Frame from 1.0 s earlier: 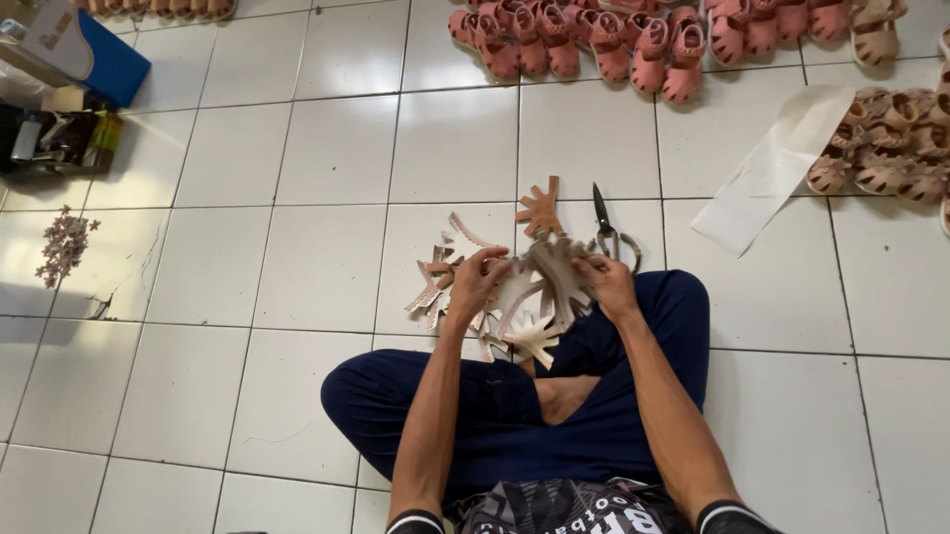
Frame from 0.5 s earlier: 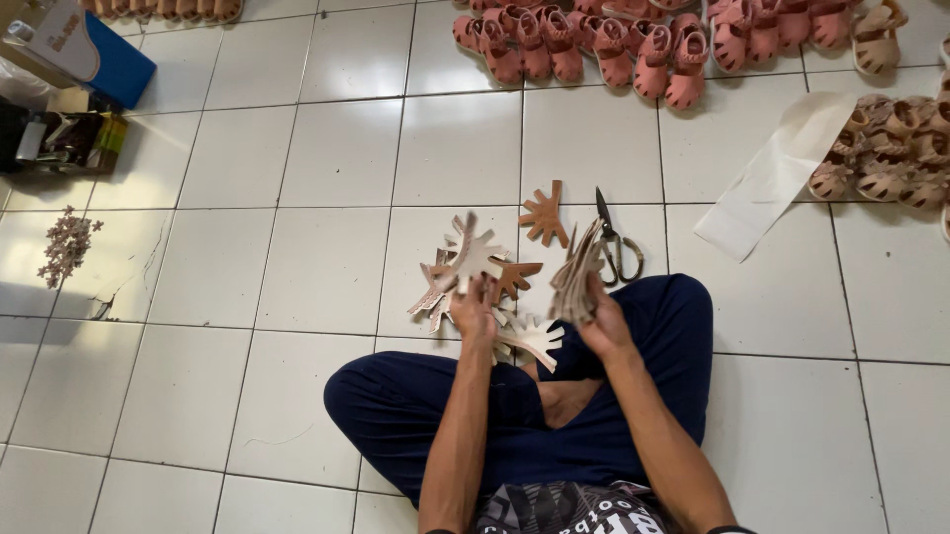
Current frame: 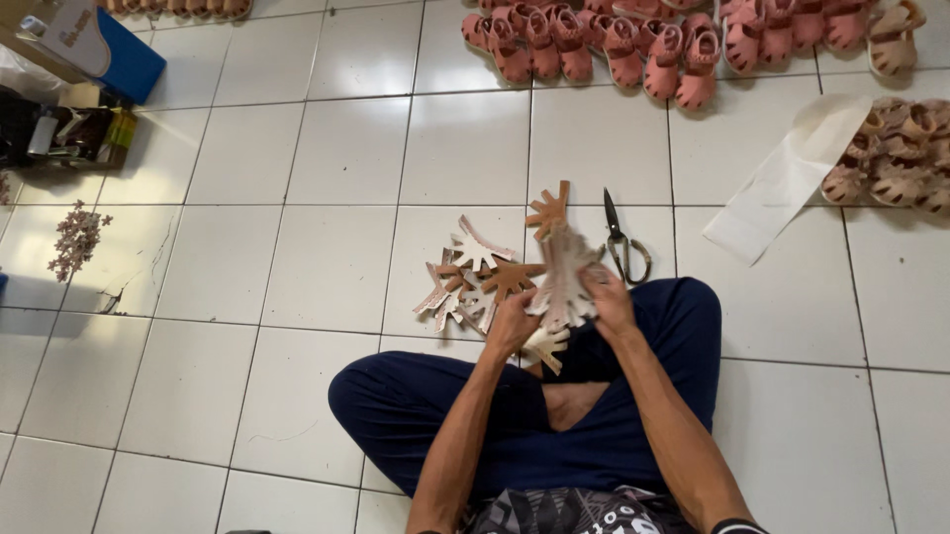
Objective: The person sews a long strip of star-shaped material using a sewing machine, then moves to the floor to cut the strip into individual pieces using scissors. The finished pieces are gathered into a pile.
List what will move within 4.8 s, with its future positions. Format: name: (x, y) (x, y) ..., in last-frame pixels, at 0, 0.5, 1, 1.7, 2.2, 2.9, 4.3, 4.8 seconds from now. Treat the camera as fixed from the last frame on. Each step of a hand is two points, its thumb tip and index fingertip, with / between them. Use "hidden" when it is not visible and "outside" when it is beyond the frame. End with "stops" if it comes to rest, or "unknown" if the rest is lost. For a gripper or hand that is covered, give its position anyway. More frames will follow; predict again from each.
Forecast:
stack of fringed cut-out pieces: (566, 276) (581, 268) (568, 266) (628, 258) (566, 268) (598, 265) (586, 294) (565, 279)
brown fringed cut-out piece: (509, 277) (509, 277) (509, 277) (509, 277) (509, 277) (487, 253) (473, 272) (473, 272)
cream fringed cut-out piece: hidden hidden hidden hidden hidden (496, 309) (496, 309) (490, 291)
left hand: (552, 307)/(551, 286) (462, 241)/(455, 241) (541, 313)/(541, 307) (553, 224)/(546, 207) (571, 290)/(567, 272) (490, 267)/(488, 269) (508, 279)/(515, 266) (498, 300)/(478, 292)
right hand: (577, 260)/(573, 252) (593, 261)/(581, 256) (582, 259)/(577, 253) (647, 253)/(636, 239) (585, 249)/(581, 245) (615, 253)/(596, 249) (589, 284)/(590, 280) (579, 271)/(572, 266)

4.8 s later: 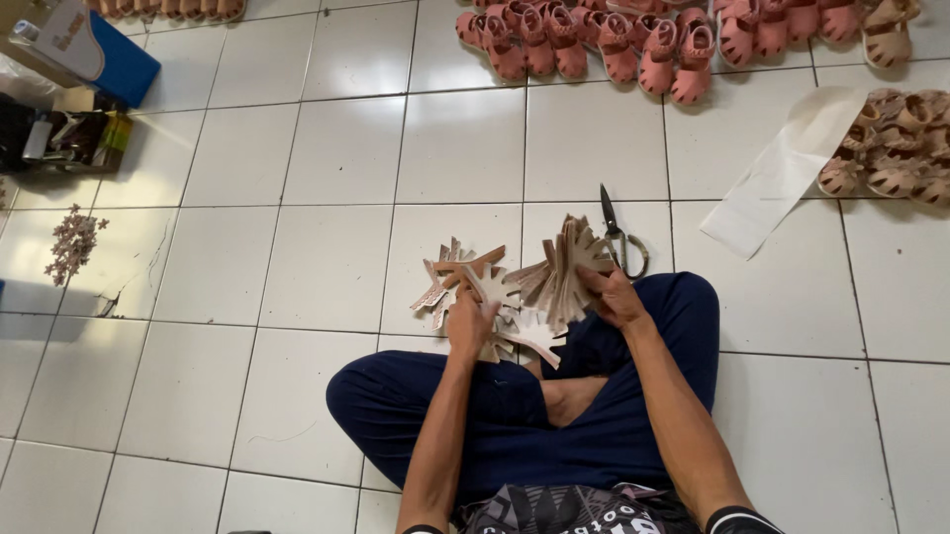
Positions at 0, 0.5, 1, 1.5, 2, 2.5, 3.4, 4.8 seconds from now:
stack of fringed cut-out pieces: (563, 274) (535, 315) (554, 303) (546, 307) (549, 288) (562, 266) (555, 273) (518, 300)
cream fringed cut-out piece: (533, 332) (533, 332) (533, 332) (495, 317) hidden hidden hidden hidden
left hand: (496, 297)/(477, 289) (525, 318)/(527, 309) (543, 319)/(536, 320) (504, 335)/(482, 335) (482, 257)/(476, 242) (461, 267)/(464, 258) (460, 261)/(457, 247) (498, 296)/(511, 281)
right hand: (576, 266)/(570, 261) (540, 308)/(546, 312) (559, 291)/(571, 296) (547, 307)/(558, 311) (557, 281)/(558, 258) (569, 259)/(566, 259) (561, 270)/(563, 269) (519, 294)/(520, 289)

